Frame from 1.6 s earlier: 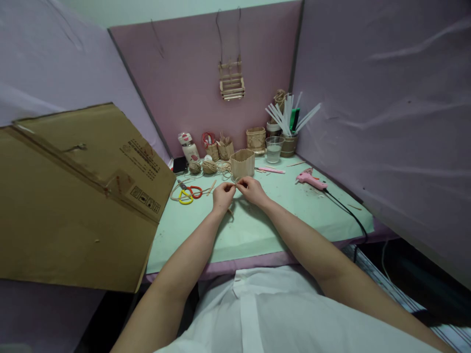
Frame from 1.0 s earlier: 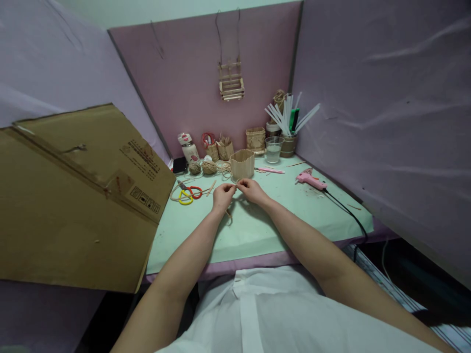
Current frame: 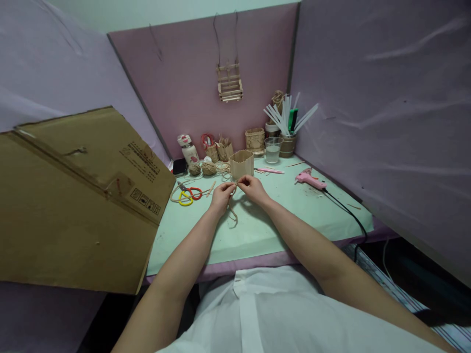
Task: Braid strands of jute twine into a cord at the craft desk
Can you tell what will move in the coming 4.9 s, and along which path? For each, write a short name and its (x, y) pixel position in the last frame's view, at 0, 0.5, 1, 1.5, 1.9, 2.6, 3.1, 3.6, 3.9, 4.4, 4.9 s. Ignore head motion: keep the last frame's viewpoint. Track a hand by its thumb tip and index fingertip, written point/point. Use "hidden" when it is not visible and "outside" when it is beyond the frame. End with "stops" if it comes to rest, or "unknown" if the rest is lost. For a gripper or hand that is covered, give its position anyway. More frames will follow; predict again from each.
partly braided jute twine cord: (235, 185) (236, 186) (234, 188) (238, 187) (240, 187) (245, 190) (241, 187) (236, 186) (234, 185) (232, 187) (228, 185)
left hand: (237, 184)/(236, 185) (237, 186)/(236, 186) (237, 185)/(235, 186) (241, 188)/(241, 191) (239, 190)/(240, 194) (245, 191)/(246, 195) (242, 187)/(245, 187) (237, 182)/(240, 186) (233, 182)/(238, 182) (233, 181)/(233, 180) (223, 180)/(223, 179)
right hand: (239, 184)/(239, 184) (239, 185)/(237, 186) (237, 185)/(237, 186) (237, 183)/(239, 185) (237, 184)/(239, 187) (248, 177)/(249, 180) (247, 175)/(249, 178) (243, 173)/(245, 180) (242, 173)/(240, 182) (232, 192)/(235, 191) (237, 190)/(234, 188)

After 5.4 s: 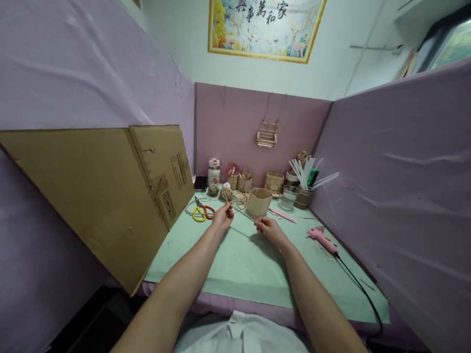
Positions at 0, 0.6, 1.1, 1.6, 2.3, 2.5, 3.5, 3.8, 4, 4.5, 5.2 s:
partly braided jute twine cord: (239, 212) (237, 211) (238, 219) (247, 217) (254, 221) (255, 221) (250, 217) (253, 218) stops
right hand: (254, 222)/(257, 227) (258, 222)/(263, 229) (256, 227)/(257, 236) (255, 218)/(257, 223) (257, 218)/(257, 220) (257, 218)/(258, 220) (259, 220)/(258, 216) (256, 219)/(256, 221) (256, 218)/(257, 221) (257, 218)/(259, 221) (256, 218)/(261, 216)

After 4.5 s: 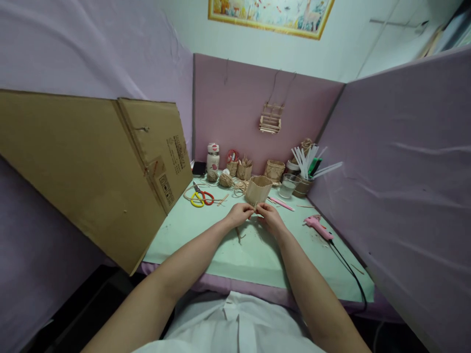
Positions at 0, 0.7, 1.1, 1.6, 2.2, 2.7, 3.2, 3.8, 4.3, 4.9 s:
partly braided jute twine cord: (254, 209) (253, 206) (252, 205) (241, 200) (242, 201) (253, 206) stops
left hand: (253, 211)/(256, 214) (253, 207)/(253, 210) (251, 206)/(251, 208) (245, 197)/(243, 199) (245, 198)/(243, 200) (253, 206)/(253, 208) stops
right hand: (255, 205)/(257, 208) (255, 205)/(259, 203) (254, 204)/(257, 204) (265, 202)/(264, 206) (271, 205)/(272, 205) (255, 205)/(255, 207) stops

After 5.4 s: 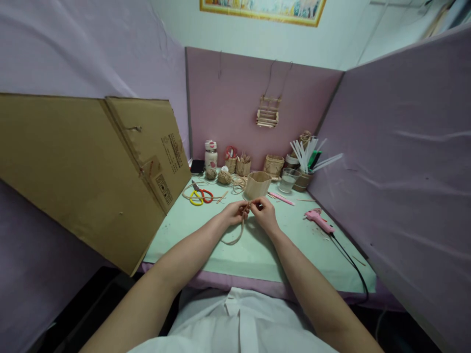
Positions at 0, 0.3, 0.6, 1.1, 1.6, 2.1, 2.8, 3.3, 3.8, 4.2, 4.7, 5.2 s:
partly braided jute twine cord: (247, 208) (249, 204) (248, 205) (253, 205) (256, 207) (258, 206) (256, 205) (256, 207) (258, 209) (262, 212) (250, 204) (255, 204)
left hand: (251, 203)/(250, 205) (252, 202)/(250, 203) (253, 202)/(250, 204) (254, 208)/(252, 213) (257, 210)/(255, 215) (259, 209)/(260, 212) (254, 208)/(258, 207) (256, 209)/(259, 210) (257, 212)/(258, 216) (262, 216)/(263, 221) (250, 204)/(252, 209) (254, 206)/(256, 209)
right hand: (253, 204)/(252, 205) (251, 203)/(252, 205) (251, 202)/(252, 204) (253, 202)/(254, 205) (259, 199)/(261, 205) (266, 195)/(268, 201) (270, 191)/(262, 199) (259, 197)/(253, 203) (256, 200)/(258, 205) (262, 198)/(262, 205) (254, 204)/(252, 203) (256, 201)/(256, 205)

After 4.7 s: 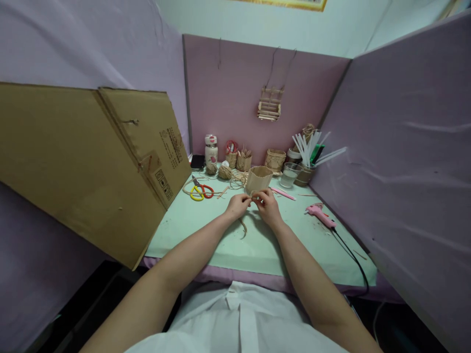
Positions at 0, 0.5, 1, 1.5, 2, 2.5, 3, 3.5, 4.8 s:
partly braided jute twine cord: (250, 199) (255, 199) (255, 200) (254, 198) (252, 198) (252, 199) (252, 197) (252, 196) (250, 212)
right hand: (255, 199)/(252, 198) (256, 196)/(257, 200) (256, 196)/(255, 198) (254, 197)/(254, 200) (253, 197)/(253, 200) (253, 197)/(252, 200) (254, 197)/(253, 198) (254, 198)/(254, 199) (265, 186)/(262, 192)

